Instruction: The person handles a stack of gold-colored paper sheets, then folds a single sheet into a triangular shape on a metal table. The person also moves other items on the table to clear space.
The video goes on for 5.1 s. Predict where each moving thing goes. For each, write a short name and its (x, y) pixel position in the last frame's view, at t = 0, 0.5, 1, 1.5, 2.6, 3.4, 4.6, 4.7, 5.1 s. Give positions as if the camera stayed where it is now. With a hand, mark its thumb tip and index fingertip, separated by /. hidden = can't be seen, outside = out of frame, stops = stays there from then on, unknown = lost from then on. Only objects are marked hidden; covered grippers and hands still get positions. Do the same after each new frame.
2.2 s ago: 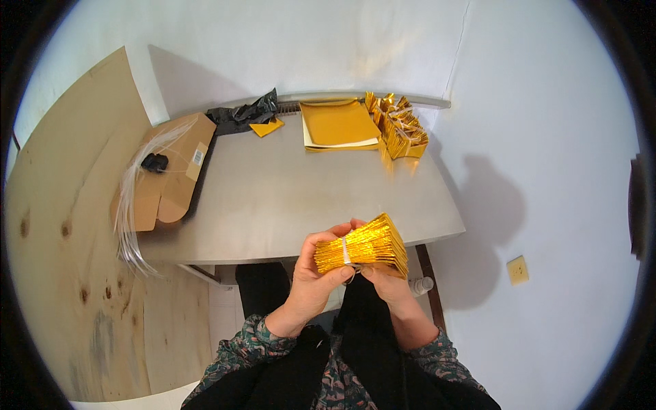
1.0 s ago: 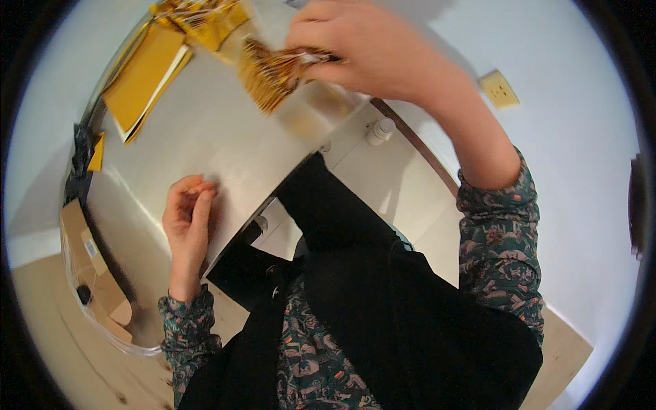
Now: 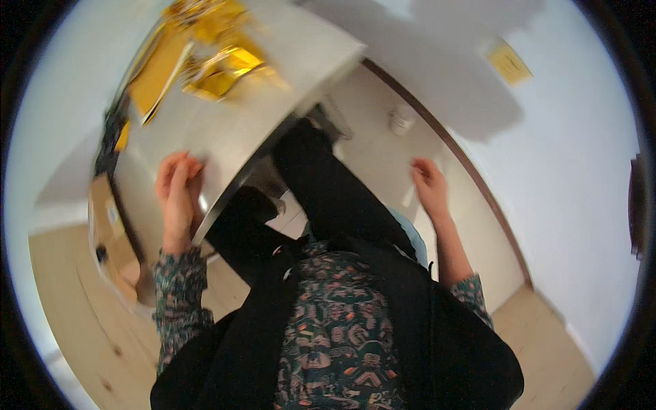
small folded gold paper: (123, 136) (123, 136) (123, 136) (123, 136) (123, 136) (123, 136) (123, 136) (124, 124) (134, 123)
left hand: (180, 165)/(184, 155) (260, 260)/(258, 243) (261, 202)/(270, 190) (260, 165)/(271, 167) (313, 186)/(311, 180) (203, 232)/(207, 208) (148, 106)/(144, 104) (138, 116)/(128, 116) (146, 128)/(135, 126)
right hand: (408, 171)/(409, 160) (371, 174)/(368, 167) (345, 120)/(343, 114) (329, 108)/(332, 104) (386, 120)/(385, 119) (371, 68)/(368, 56) (323, 27)/(312, 12) (326, 24)/(314, 15) (325, 28)/(315, 20)

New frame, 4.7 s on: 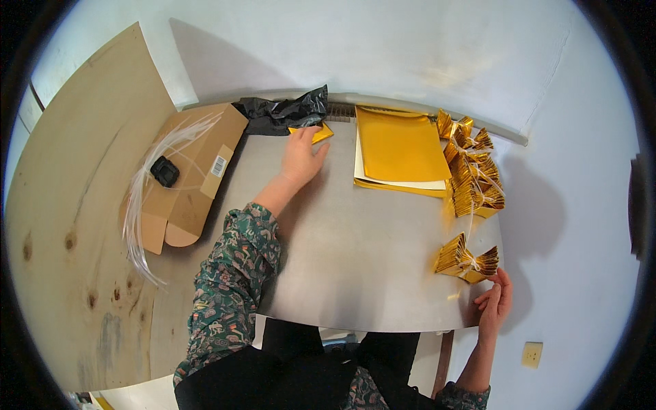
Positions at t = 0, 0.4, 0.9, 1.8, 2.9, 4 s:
small folded gold paper: (314, 133) (317, 144) (325, 183) (291, 204) stops
black plastic bag: (284, 112) (284, 112) (284, 112) (282, 111) (285, 129) (285, 129)
left hand: (326, 144)/(319, 129) (312, 156)/(305, 138) (315, 198)/(315, 174) (302, 124)/(299, 122) (395, 262)/(411, 211) (446, 136)/(443, 128)
right hand: (498, 285)/(498, 268) (497, 289)/(497, 275) (495, 290)/(497, 276) (498, 289)/(499, 279) (466, 301)/(496, 264) (480, 285)/(491, 251)

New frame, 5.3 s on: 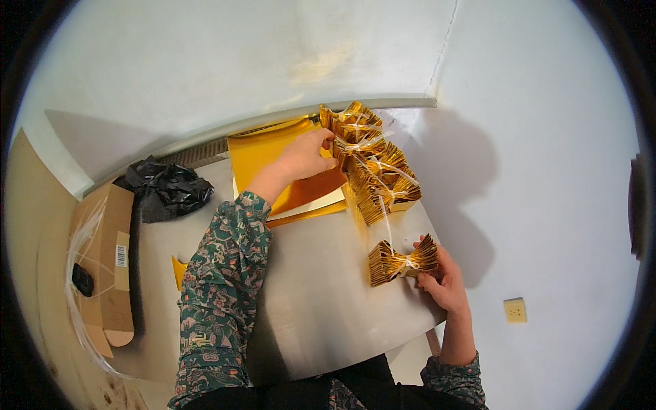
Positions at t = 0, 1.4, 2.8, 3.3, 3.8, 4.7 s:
tied bundle of folded gold papers: (404, 262) (402, 254) (403, 215) (395, 202) (393, 217) (403, 218)
tied bundle of folded gold papers: (390, 196) (389, 196) (382, 178) stops
left hand: (333, 160)/(329, 139) (364, 222)/(355, 188) (388, 254)/(371, 200) (385, 243)/(357, 193) (360, 270)/(349, 218) (385, 270)/(369, 217)
right hand: (420, 277)/(421, 240) (414, 270)/(423, 237) (422, 225)/(423, 187) (411, 214)/(411, 189) (406, 223)/(419, 187) (416, 213)/(424, 177)

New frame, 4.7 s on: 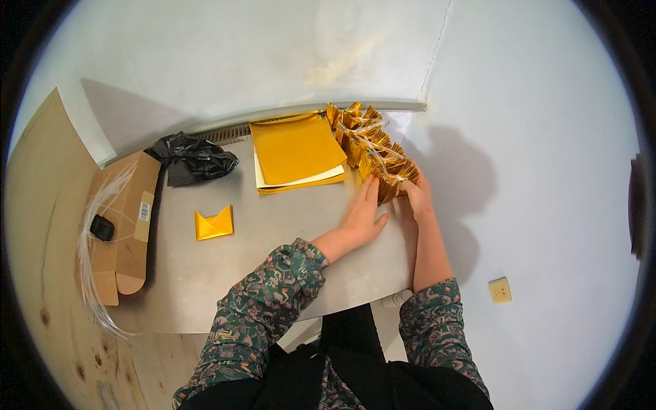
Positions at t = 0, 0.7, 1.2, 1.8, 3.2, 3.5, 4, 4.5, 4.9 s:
tied bundle of folded gold papers: (395, 179) (389, 174) (387, 164) stops
small folded gold paper: (214, 224) (214, 224) (248, 203) (207, 183) (212, 181) (213, 180) (211, 176) stops
gold sheet with cream back: (296, 150) (296, 150) (296, 150) (296, 150) (313, 140) (310, 138) (310, 166) (299, 226) (300, 239)
left hand: (383, 214)/(373, 177) (362, 212)/(357, 182) (262, 211)/(257, 194) (223, 187)/(216, 170) (221, 184)/(208, 167) (221, 183)/(210, 167) (220, 186)/(207, 171) (287, 264)/(278, 231) (297, 280)/(302, 249)
right hand: (402, 180)/(407, 159) (404, 180)/(411, 161) (405, 183)/(406, 173) (323, 170)/(323, 157) (310, 157)/(311, 160) (317, 151)/(319, 152) (347, 158)/(343, 156) (339, 189)/(336, 188) (344, 205)/(342, 190)

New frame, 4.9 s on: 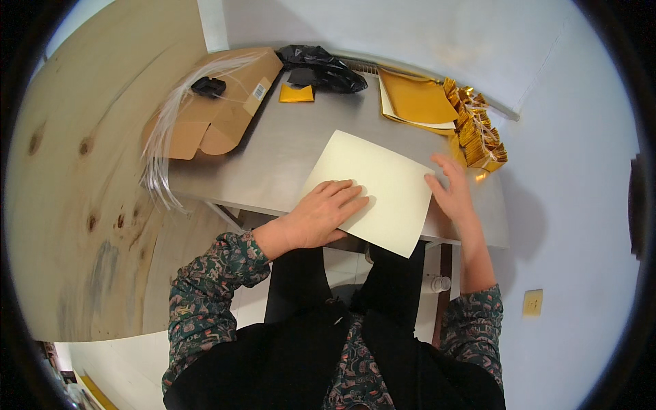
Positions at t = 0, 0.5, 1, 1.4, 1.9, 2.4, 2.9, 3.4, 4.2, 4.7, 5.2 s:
gold sheet with cream back: (369, 192) (376, 186) (379, 196) (373, 202) (366, 218) (381, 229) (365, 246) (361, 256) (363, 260) stops
left hand: (345, 233)/(366, 199) (353, 204)/(353, 199) (370, 213)/(365, 199) (392, 181)/(392, 163) (385, 190)/(383, 176) (391, 208)/(394, 194) (401, 219)/(399, 211) (396, 225)/(390, 224) (399, 229)/(390, 229) stops
right hand: (430, 177)/(434, 160) (433, 232)/(433, 210) (426, 227)/(426, 226) (425, 230)/(426, 228) (424, 228)/(425, 226) (437, 216)/(438, 214) (420, 222)/(422, 213) (412, 224)/(415, 212) stops

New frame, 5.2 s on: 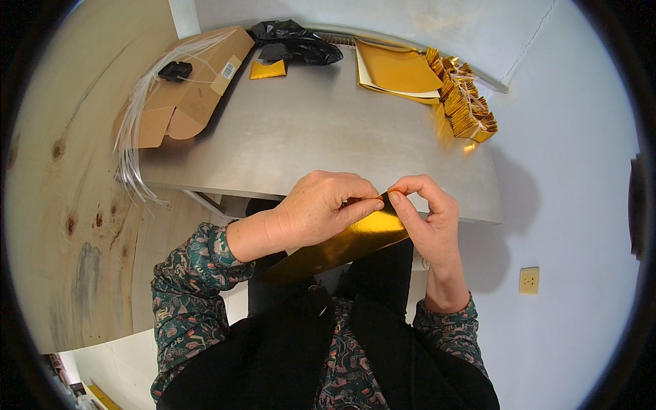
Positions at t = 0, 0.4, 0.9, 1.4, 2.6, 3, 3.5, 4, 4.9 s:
gold sheet with cream back: (336, 241) (336, 241) (365, 214) (385, 192) (380, 191) (385, 187) (376, 193) (373, 195) (361, 205)
left hand: (377, 206)/(371, 205) (376, 204)/(370, 205) (336, 216)/(341, 193) (303, 186)/(308, 179) (294, 173)/(296, 157) (300, 172)/(301, 156) (293, 173)/(295, 173) (287, 174)/(292, 176) (269, 178)/(272, 180)
right hand: (391, 197)/(392, 190) (391, 196)/(393, 190) (452, 176)/(451, 172) (484, 176)/(482, 174) (485, 185)/(482, 183) (484, 188)/(482, 184) (484, 190)/(481, 188) (483, 191)/(480, 189) (466, 196)/(466, 193)

